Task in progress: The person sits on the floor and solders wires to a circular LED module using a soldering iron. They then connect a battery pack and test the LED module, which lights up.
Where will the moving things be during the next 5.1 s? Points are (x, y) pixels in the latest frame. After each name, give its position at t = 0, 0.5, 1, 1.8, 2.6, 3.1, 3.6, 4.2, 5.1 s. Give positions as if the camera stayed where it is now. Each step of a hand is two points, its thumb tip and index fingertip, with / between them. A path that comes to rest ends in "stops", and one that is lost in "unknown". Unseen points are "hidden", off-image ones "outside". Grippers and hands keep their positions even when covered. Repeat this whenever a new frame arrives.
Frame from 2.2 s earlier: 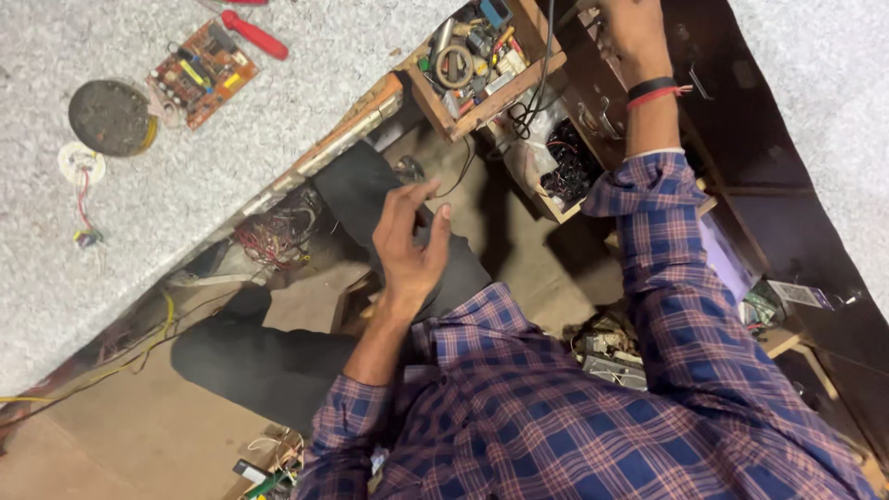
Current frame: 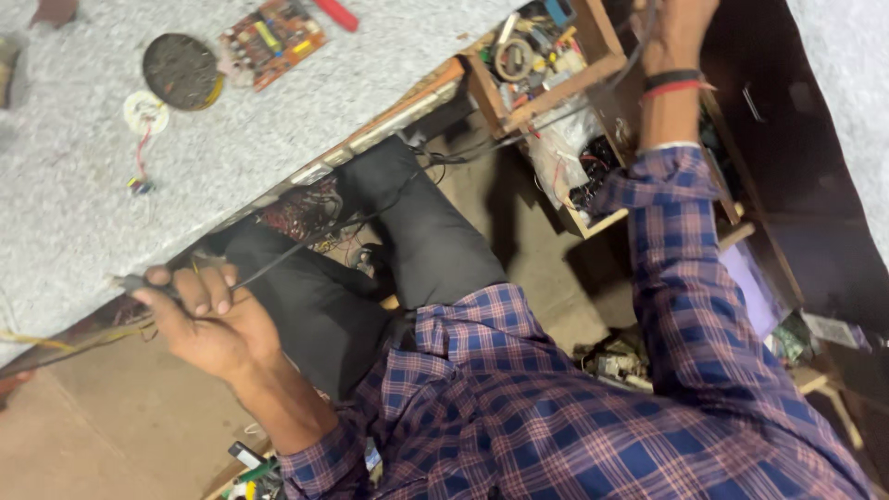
black power cord with plug and stripped ends: (433, 161) (413, 184) (370, 206) (407, 256) (413, 204) (355, 221) (383, 333) (417, 294) (425, 327)
left hand: (136, 297)/(171, 284) (205, 255)/(234, 243) (143, 322)/(171, 306) (96, 430)/(111, 420) (453, 252)/(449, 254) (73, 440)/(81, 443) unknown

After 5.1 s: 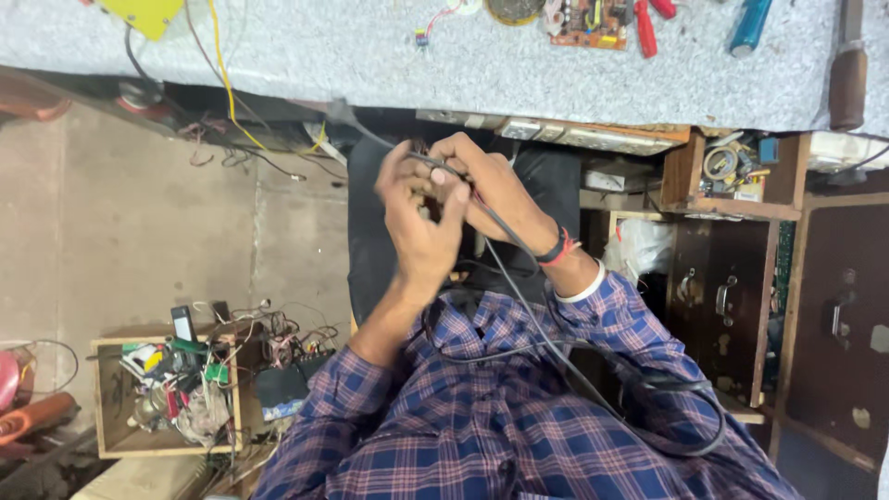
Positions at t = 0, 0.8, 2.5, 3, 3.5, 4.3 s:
black power cord with plug and stripped ends: (535, 319) (489, 260) (510, 306) (503, 306) (538, 305) (484, 314)
left hand: (462, 190)/(410, 154) (498, 164)/(515, 179) (244, 130)/(259, 151) (233, 140)/(235, 109) (309, 133)/(304, 116) (382, 134)/(378, 124)
right hand: (440, 180)/(441, 166) (516, 104)/(510, 31) unknown

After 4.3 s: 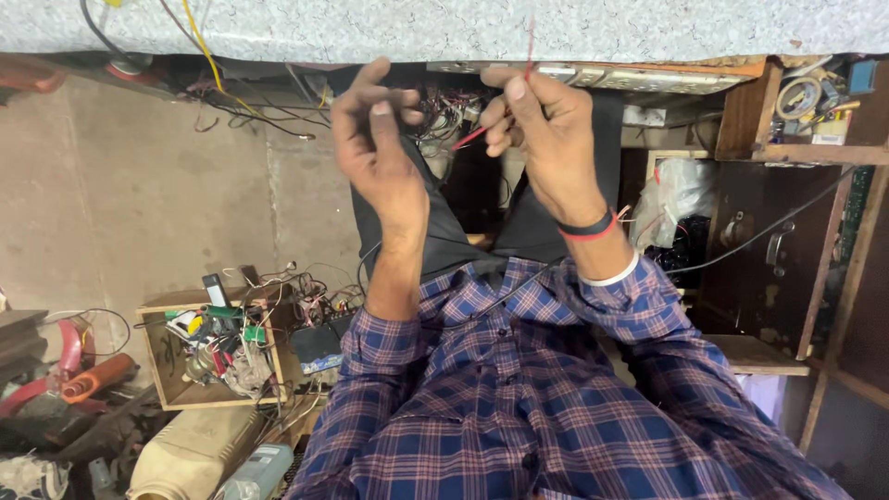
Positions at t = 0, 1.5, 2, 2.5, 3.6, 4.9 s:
left hand: (381, 99)/(377, 88) (406, 56)/(402, 48) (425, 50)/(420, 40) (373, 53)/(369, 44) (383, 36)/(378, 32) (380, 40)/(380, 34)
right hand: (519, 82)/(489, 79) (500, 37)/(497, 17) (493, 36)/(492, 18) (497, 21)/(488, 6) stops

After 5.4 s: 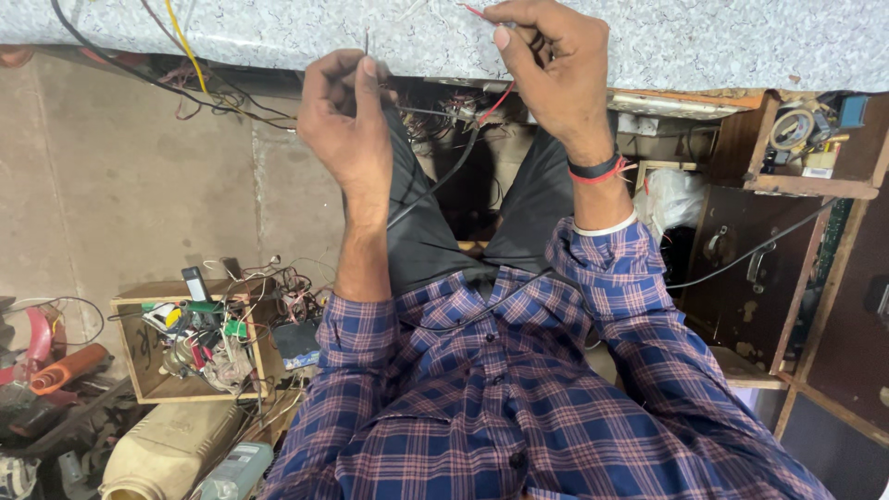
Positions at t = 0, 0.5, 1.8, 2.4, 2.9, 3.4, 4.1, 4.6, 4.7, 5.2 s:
black power cord with plug and stripped ends: (507, 294) (506, 297) (507, 296) (507, 295) (509, 287) (513, 277) (506, 285) (521, 284) (532, 238) (532, 238)
left hand: (366, 59)/(361, 54) (381, 54)/(380, 49) (382, 53)/(380, 49) (406, 120)/(374, 99) (450, 148)/(459, 141) (541, 217)/(543, 210) (531, 243)/(545, 208) (458, 193)/(457, 168) (460, 167)/(462, 144) outside
right hand: (500, 31)/(494, 15) (495, 37)/(487, 21) (495, 37)/(485, 23) (517, 38)/(534, 31) (780, 101)/(784, 107) (861, 162)/(850, 170) (554, 244)/(548, 227) (870, 117)/(868, 105) (851, 119)/(848, 106) outside

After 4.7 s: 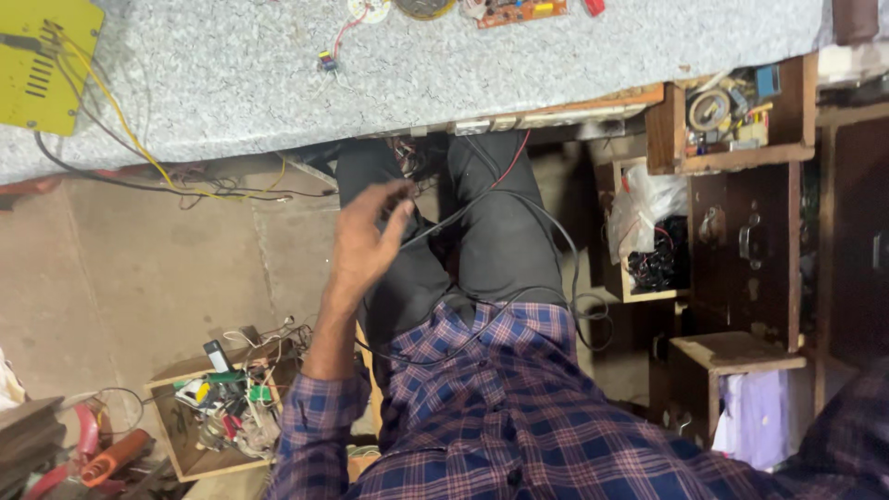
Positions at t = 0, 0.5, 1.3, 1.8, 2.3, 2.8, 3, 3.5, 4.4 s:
red and black soldering iron: hidden hidden (698, 25) outside outside (498, 25) (497, 25) (482, 39) (508, 12)
round white LED module with wired driver: (368, 7) (368, 7) (375, 22) (381, 30) stops
left hand: (408, 204)/(407, 184) (360, 21)/outside (363, 37)/(353, 23) (372, 44)/(360, 30) stops
right hand: (778, 83)/(773, 72) (810, 45)/(810, 33) (710, 44)/(705, 18) outside (530, 13)/outside (511, 46)/(502, 13) (509, 52)/(498, 15) (510, 63)/(480, 40) (525, 42)/(514, 15)

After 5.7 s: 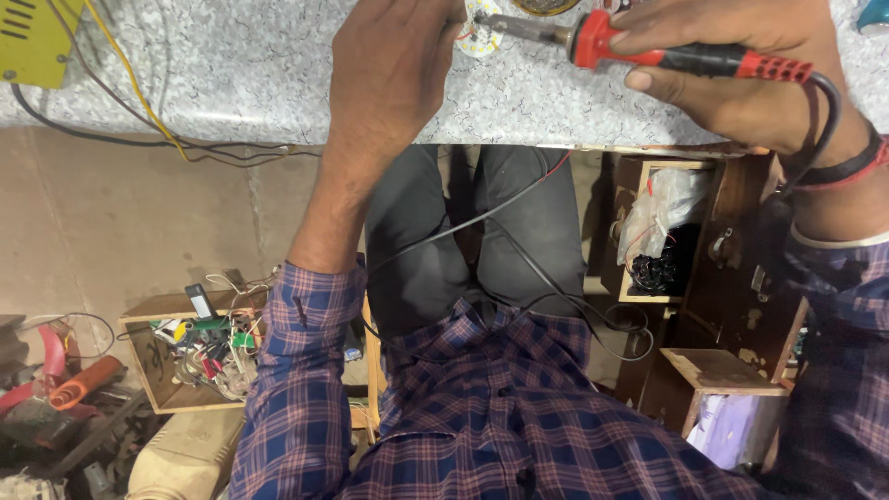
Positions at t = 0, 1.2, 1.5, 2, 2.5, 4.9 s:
red and black soldering iron: (622, 44) (622, 62) (618, 61) (633, 43) (622, 46) (652, 62)
left hand: (452, 33)/(453, 17) (455, 38)/(451, 17) (453, 31)/(452, 6) (453, 28)/outside (454, 29)/outside (451, 39)/(465, 10)
right hand: (626, 80)/(622, 55) (650, 102)/(635, 71) (627, 98)/(617, 71) (648, 79)/(650, 56) (637, 83)/(637, 59) (662, 104)/(668, 76)

